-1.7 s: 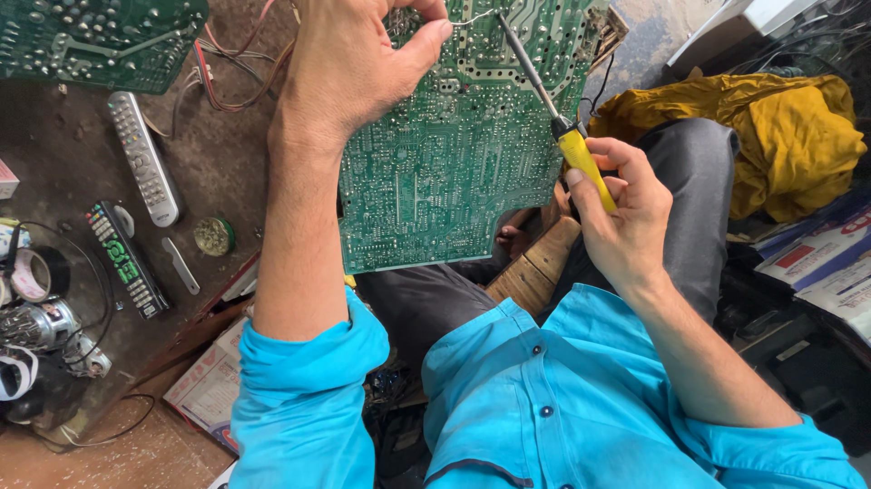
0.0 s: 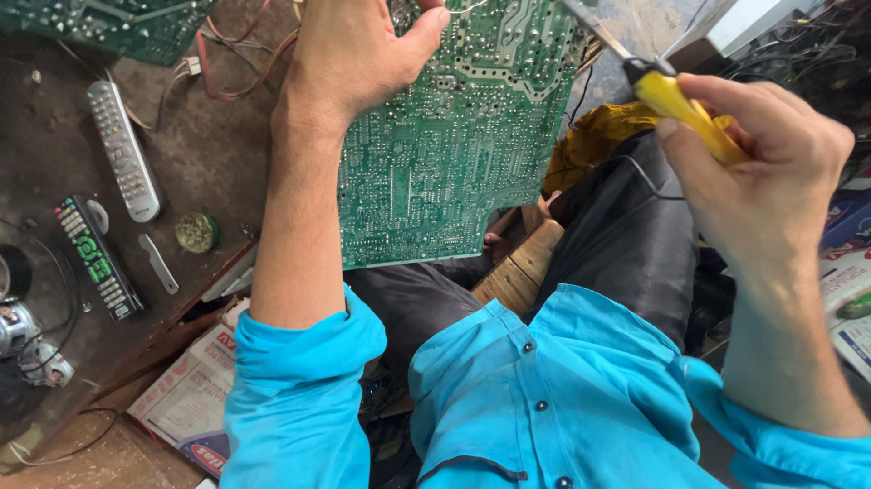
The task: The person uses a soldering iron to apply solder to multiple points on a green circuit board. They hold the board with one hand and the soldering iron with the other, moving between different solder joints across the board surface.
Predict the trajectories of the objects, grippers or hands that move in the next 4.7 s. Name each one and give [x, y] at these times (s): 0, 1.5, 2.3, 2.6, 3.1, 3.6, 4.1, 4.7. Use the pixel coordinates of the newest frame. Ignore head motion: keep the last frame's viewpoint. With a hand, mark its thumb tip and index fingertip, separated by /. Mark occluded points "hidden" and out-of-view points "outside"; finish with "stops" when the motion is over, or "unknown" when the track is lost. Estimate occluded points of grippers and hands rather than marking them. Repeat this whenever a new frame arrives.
yellow-handled soldering iron: [651, 82] [573, 135] [656, 63] [658, 64] [682, 33] [646, 41] [641, 40] [634, 53]
thin silver solder wire: hidden [458, 26] [562, 150] [572, 141] outside outside outside outside
right hand: [674, 126]/[689, 89] [589, 172]/[600, 146] [590, 133]/[619, 99] [599, 129]/[626, 95] [712, 66]/[727, 46] [672, 75]/[679, 46] [666, 71]/[673, 44] [654, 71]/[666, 45]

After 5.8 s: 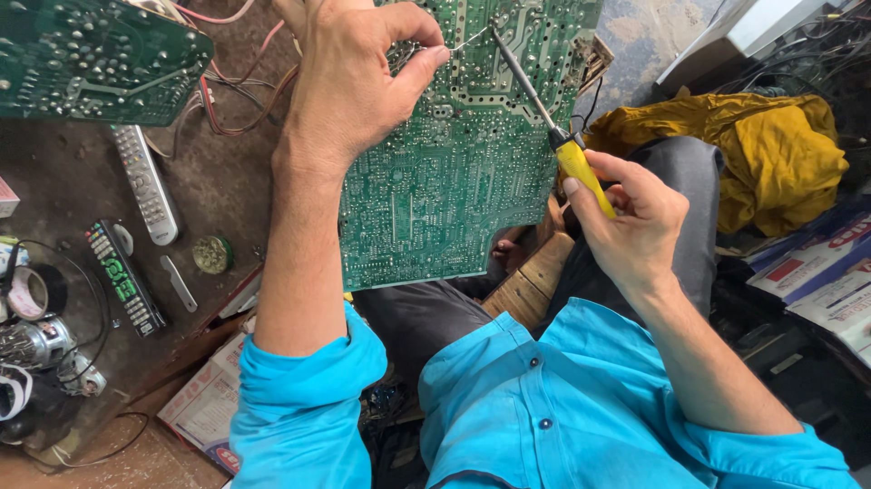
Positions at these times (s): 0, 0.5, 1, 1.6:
right hand: [575, 181]/[589, 155] [563, 184]/[574, 160] stops

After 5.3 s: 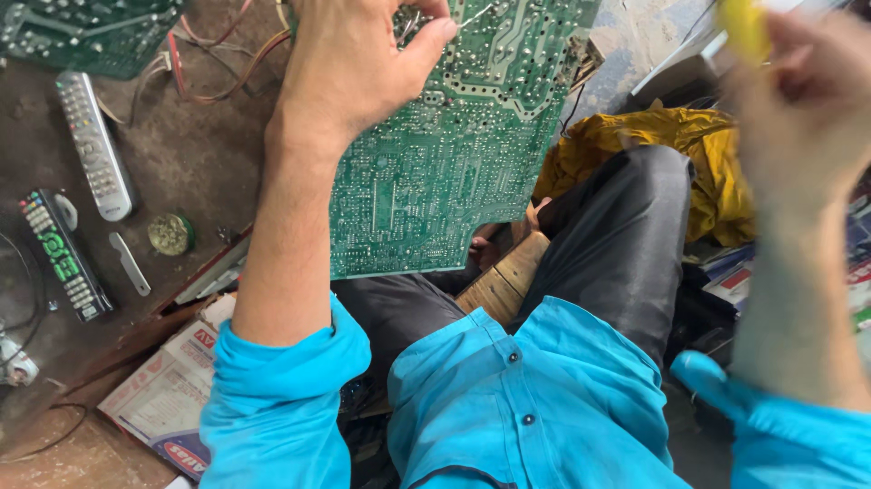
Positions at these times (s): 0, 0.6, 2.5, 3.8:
yellow-handled soldering iron: [739, 16] [577, 131] [644, 106] [602, 124]
thin silver solder wire: hidden [468, 21] hidden [482, 42]
right hand: [719, 71]/[737, 32] [584, 166]/[602, 138] [634, 147]/[657, 123] [611, 155]/[629, 136]

